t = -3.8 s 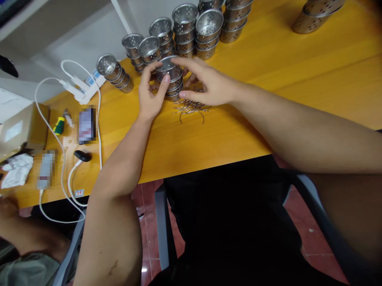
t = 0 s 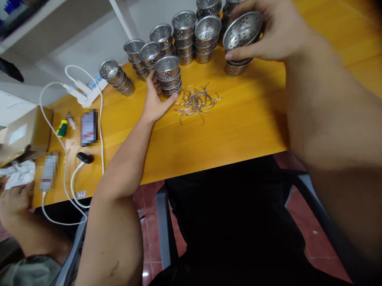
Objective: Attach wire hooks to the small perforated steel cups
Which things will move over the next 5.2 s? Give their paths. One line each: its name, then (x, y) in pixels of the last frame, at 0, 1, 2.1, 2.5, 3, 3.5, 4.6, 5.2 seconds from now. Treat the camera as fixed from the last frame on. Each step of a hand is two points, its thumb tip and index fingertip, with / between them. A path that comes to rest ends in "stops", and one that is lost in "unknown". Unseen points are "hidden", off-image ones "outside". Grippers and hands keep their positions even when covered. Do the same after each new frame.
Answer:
stack of perforated steel cups: (170, 77) (166, 63) stops
perforated steel cup: (243, 33) hidden (173, 84) (177, 82) (180, 84) (173, 77) (202, 62) (200, 63)
perforated steel cup: (241, 47) hidden (170, 97) (172, 97) (173, 98) (169, 96) (176, 91) (175, 90)
perforated steel cup: (239, 60) hidden (247, 45) stops
perforated steel cup: (236, 68) (242, 63) stops
left hand: (176, 100)/(156, 69) (185, 97)/(168, 60) (184, 97)/(171, 69) (188, 99)/(178, 66) (188, 101)/(179, 68) (183, 97)/(165, 65) (189, 107)/(174, 77) (189, 99)/(177, 77)

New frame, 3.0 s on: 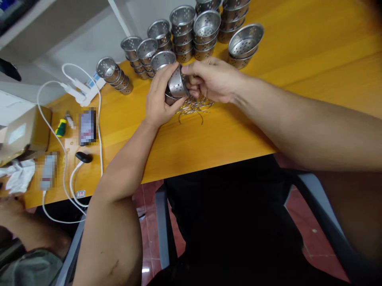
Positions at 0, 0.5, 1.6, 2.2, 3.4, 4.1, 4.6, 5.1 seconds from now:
perforated steel cup: (178, 83) (171, 75) (201, 59) (198, 60) stops
perforated steel cup: (171, 97) (167, 95) (174, 90) (173, 89) (175, 87) (169, 84) (176, 83) (177, 71)
left hand: (186, 100)/(177, 65) (181, 96)/(162, 63) (188, 106)/(172, 75) (187, 98)/(175, 75) (186, 97)/(174, 72) (183, 101)/(160, 71) (184, 102)/(170, 67) (180, 98)/(163, 62)
right hand: (178, 73)/(197, 79) (200, 37)/(213, 68) (197, 73)/(205, 49) (179, 85)/(179, 84) (171, 75)/(192, 90) (185, 93)/(195, 93) (179, 104)/(173, 72) (182, 89)/(179, 63)

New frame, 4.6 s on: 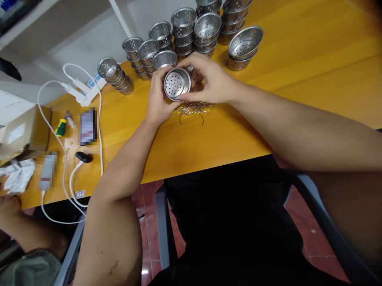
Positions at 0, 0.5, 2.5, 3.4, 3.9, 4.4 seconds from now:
perforated steel cup: (177, 83) (178, 72) (193, 58) stops
perforated steel cup: (245, 43) (245, 43) hidden (177, 86) (180, 92) (183, 89)
perforated steel cup: (239, 63) (239, 63) hidden (171, 98) (172, 101) (174, 100)
left hand: (185, 102)/(171, 68) (181, 98)/(164, 63) (177, 93)/(175, 77) (188, 104)/(178, 72) (189, 108)/(181, 81) (191, 105)/(184, 82)
right hand: (180, 104)/(174, 72) (182, 90)/(180, 64) unknown

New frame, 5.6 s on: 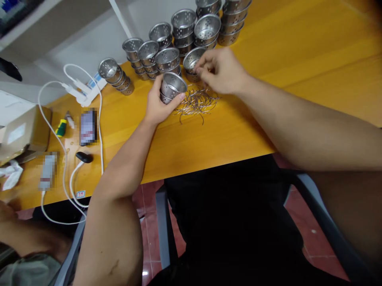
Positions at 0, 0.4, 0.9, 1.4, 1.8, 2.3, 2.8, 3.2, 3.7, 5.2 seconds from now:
perforated steel cup: (174, 85) (177, 84) (203, 32) (193, 52) stops
perforated steel cup: (168, 96) (169, 96) (170, 93) (170, 93) (171, 91) (172, 89) (174, 91) (176, 92) (177, 90) (170, 88)
left hand: (182, 98)/(171, 78) (184, 100)/(174, 75) (184, 104)/(167, 71) (184, 103)/(169, 72) (184, 104)/(166, 71) (187, 104)/(173, 77) (187, 105)/(176, 78) (189, 104)/(178, 78) (190, 103)/(177, 78) (183, 99)/(169, 78)
right hand: (193, 72)/(195, 71) (184, 93)/(182, 82) (205, 51)/(203, 52) (195, 64)/(192, 67) (195, 66)/(188, 58) (181, 102)/(169, 97) (174, 105)/(180, 102) (171, 91)/(189, 101) (171, 86)/(188, 99) (181, 102)/(191, 101)

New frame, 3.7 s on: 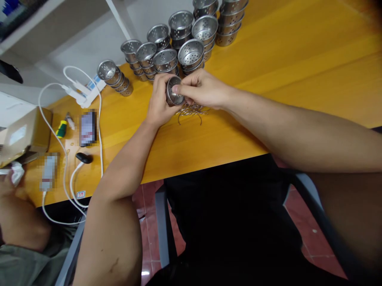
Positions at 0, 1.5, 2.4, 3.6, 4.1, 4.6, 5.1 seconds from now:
stack of perforated steel cups: (167, 63) (167, 63) (167, 63) (167, 63) (167, 63) (168, 69) (177, 66)
perforated steel cup: (193, 71) (193, 71) (193, 71) (193, 71) (194, 79) (246, 50) (253, 49)
perforated steel cup: (193, 66) (193, 66) (193, 66) (193, 66) (193, 71) (249, 37) (257, 37)
perforated steel cup: (191, 54) (191, 54) (191, 54) (191, 54) (194, 63) (255, 23) (261, 24)
perforated steel cup: (175, 91) (168, 89) (170, 90) (189, 47) (195, 47) (263, 9) (266, 9)
left hand: (188, 103)/(175, 80) (182, 100)/(167, 79) (184, 102)/(169, 78) (173, 92)/(165, 74) (172, 93)/(158, 74) (171, 94)/(159, 75) (175, 99)/(167, 79)
right hand: (168, 88)/(186, 100) (179, 103)/(189, 102) (179, 91)/(187, 87) (192, 68)/(189, 46) (195, 71)/(200, 53) (250, 38)/outside (194, 58)/(199, 25)

